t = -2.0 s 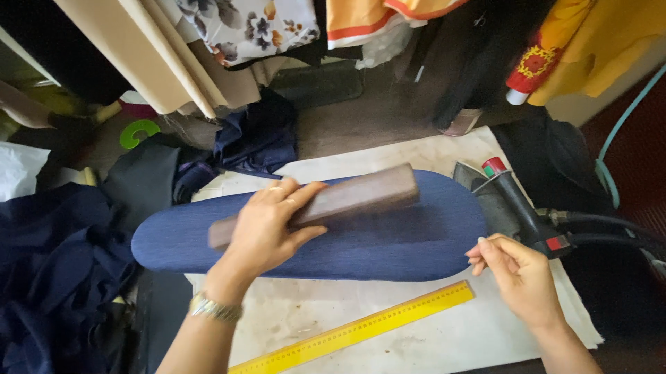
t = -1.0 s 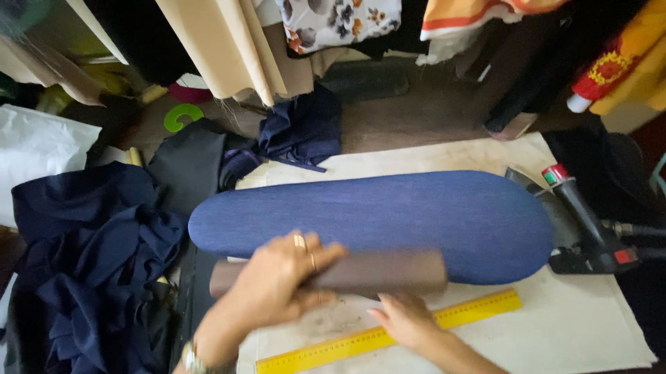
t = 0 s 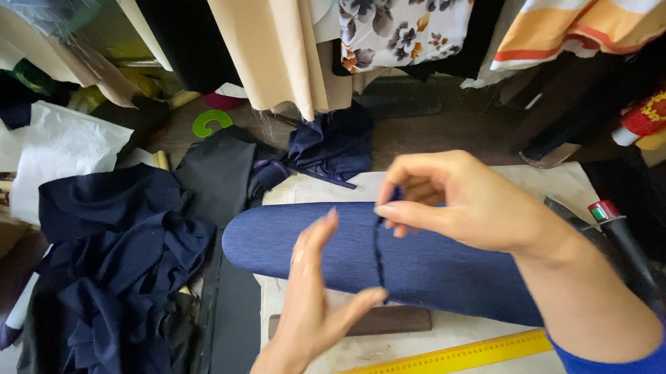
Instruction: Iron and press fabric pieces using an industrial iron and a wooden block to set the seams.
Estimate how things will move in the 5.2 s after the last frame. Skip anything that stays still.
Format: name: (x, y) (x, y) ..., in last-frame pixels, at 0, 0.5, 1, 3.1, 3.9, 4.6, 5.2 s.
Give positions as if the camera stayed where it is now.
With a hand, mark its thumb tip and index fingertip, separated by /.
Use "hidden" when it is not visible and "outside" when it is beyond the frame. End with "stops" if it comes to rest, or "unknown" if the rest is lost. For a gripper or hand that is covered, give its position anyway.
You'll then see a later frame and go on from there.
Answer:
blue padded sleeve board: (416, 257) (416, 257) (417, 264) (159, 227) (224, 117) (226, 122) (226, 122)
thin navy fabric strip: (379, 244) (377, 143) (364, 170) stops
navy garment panel with seam: hidden hidden hidden hidden (144, 250) (276, 257) (378, 255)
crumpled navy fabric piece: (114, 312) (114, 312) (114, 312) (114, 312) (114, 312) (168, 299) (224, 261)
left hand: (382, 293)/(333, 219) (352, 139)/(354, 141) (262, 202)/(255, 180) outside (144, 179)/(133, 171) (340, 239)/(353, 208) (217, 257)/(219, 231)
right hand: (382, 216)/(385, 212) (453, 193)/(442, 172) (485, 336)/(468, 334) (283, 171)/(276, 179) (261, 118)/(260, 119) (371, 232)/(358, 221) (440, 306)/(431, 295)

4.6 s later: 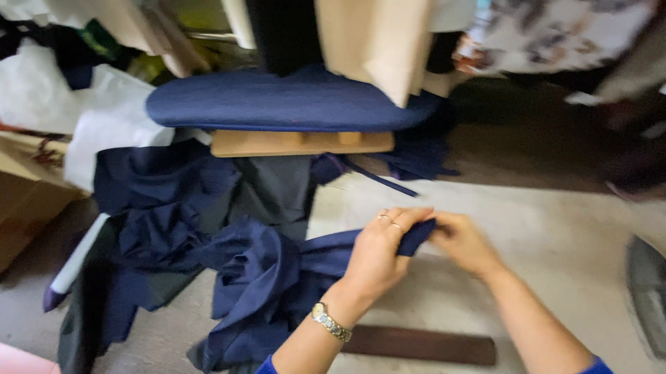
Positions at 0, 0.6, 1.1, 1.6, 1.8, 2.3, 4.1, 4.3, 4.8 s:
blue padded sleeve board: (291, 102) (291, 102) (291, 102) (291, 102) (291, 102) (291, 102) (468, 263) (496, 273) (499, 297)
navy garment panel with seam: (333, 255) (431, 263) (440, 248) (454, 268) (427, 271) (359, 276) (266, 303) (445, 322) (445, 318)
crumpled navy fabric piece: (250, 296) (282, 253) (339, 310) (339, 310) (339, 310) hidden hidden hidden hidden
left hand: (409, 245)/(431, 213) (263, 243)/(268, 217) (344, 215)/(349, 226) (367, 232)/(379, 239) (290, 256)/(290, 244) (310, 288)/(227, 240) (260, 277)/(273, 247) (496, 267)/(484, 270) (605, 289)/(579, 296)
right hand: (426, 238)/(414, 225) (497, 328)/(488, 314) (586, 257)/(573, 249) (461, 292)/(440, 291) (452, 300)/(455, 299) (390, 235)/(395, 239) (547, 318)/(535, 285) (553, 338)/(543, 316) outside

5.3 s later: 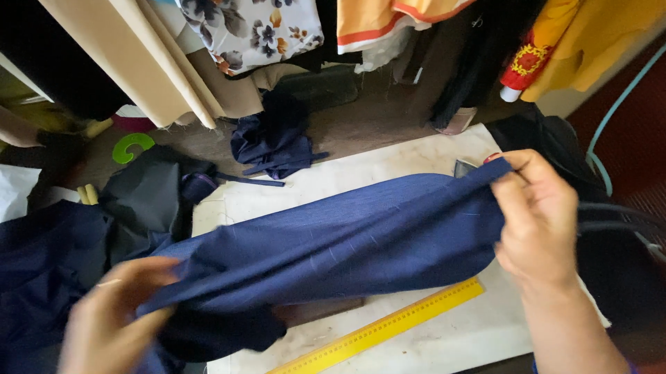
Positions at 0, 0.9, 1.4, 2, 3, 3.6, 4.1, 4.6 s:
navy garment panel with seam: (302, 265) (286, 271) (280, 274) (279, 272) (229, 272) (164, 274) (116, 289) (121, 287)
left hand: (169, 305)/(173, 263) (181, 288)/(175, 262) (186, 246)/(172, 220) (169, 300)/(148, 268) (153, 254)/(157, 264) (73, 278)/(72, 254) (204, 273)/(207, 248) (193, 270)/(196, 256)
right hand: (497, 168)/(493, 164) (395, 183)/(397, 192) (385, 192)/(385, 182) (366, 195)/(368, 183) (301, 196)/(311, 202) (224, 209)/(223, 205) (202, 253)/(202, 241) (221, 298)/(222, 251)

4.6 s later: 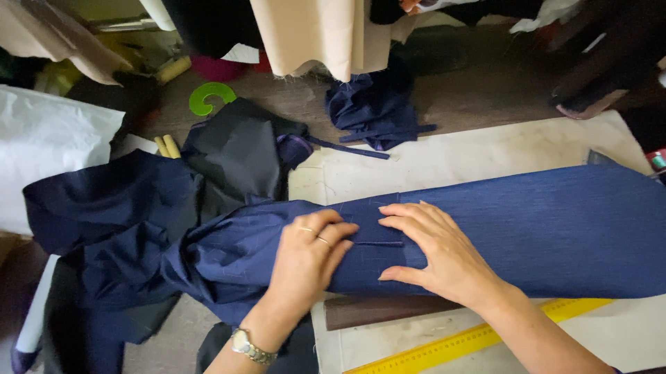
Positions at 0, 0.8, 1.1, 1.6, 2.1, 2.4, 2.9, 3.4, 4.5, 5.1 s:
left hand: (350, 244)/(353, 228) (387, 260)/(372, 238) (386, 269)/(372, 235) (381, 270)/(356, 222) (380, 259)/(375, 220) (375, 262)/(382, 238) (372, 264)/(384, 237) (365, 265)/(387, 242) (358, 264)/(386, 241) (364, 265)/(386, 240)
right hand: (380, 278)/(379, 225) (388, 214)/(368, 218) (387, 204)/(368, 207) (385, 250)/(377, 225) (383, 268)/(382, 221) (383, 268)/(382, 223) (383, 269)/(383, 226) (408, 230)/(398, 234) (403, 245)/(397, 241) (401, 241)/(399, 243)

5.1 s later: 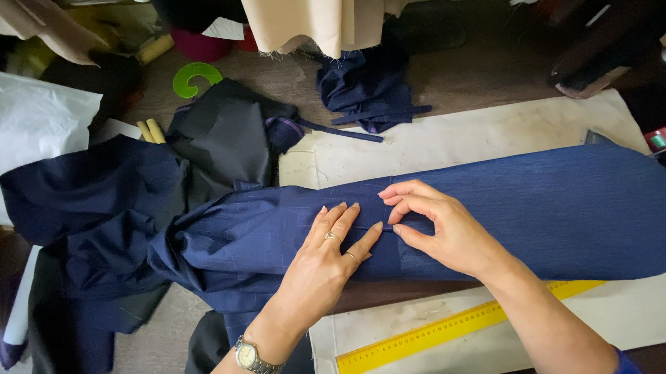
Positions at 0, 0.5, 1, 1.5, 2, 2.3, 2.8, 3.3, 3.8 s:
left hand: (358, 252)/(380, 227) (360, 256)/(376, 227) (364, 259)/(379, 230) (361, 259)/(379, 230) (349, 221)/(338, 224) (354, 227)/(340, 228) (355, 228)/(340, 229) (356, 225)/(340, 229) (350, 227)/(343, 224)

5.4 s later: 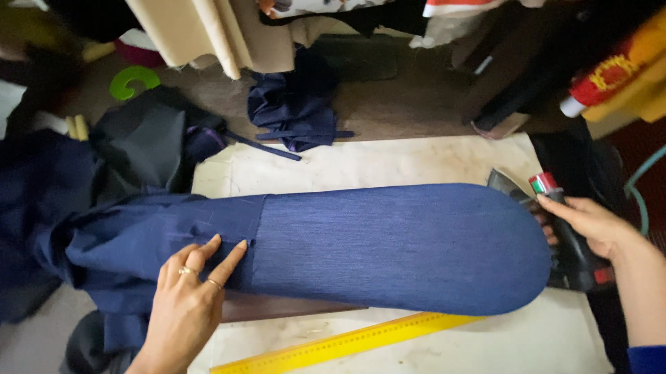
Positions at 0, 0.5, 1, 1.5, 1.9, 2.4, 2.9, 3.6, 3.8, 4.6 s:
industrial steam iron: (562, 231) (488, 242) (364, 260) (288, 267) (286, 265) (243, 263) (252, 264) (287, 270) (285, 270) (271, 268)
navy garment panel with seam: (140, 241) (128, 253) (122, 247) (116, 240) (116, 239) (100, 243) (111, 242) stops
left hand: (214, 283)/(241, 247) (210, 289)/(236, 246) (218, 277)/(239, 241) (217, 275)/(237, 241) (212, 277)/(222, 243) (176, 237)/(190, 226) (212, 234)/(201, 230) (221, 235)/(204, 233) stops

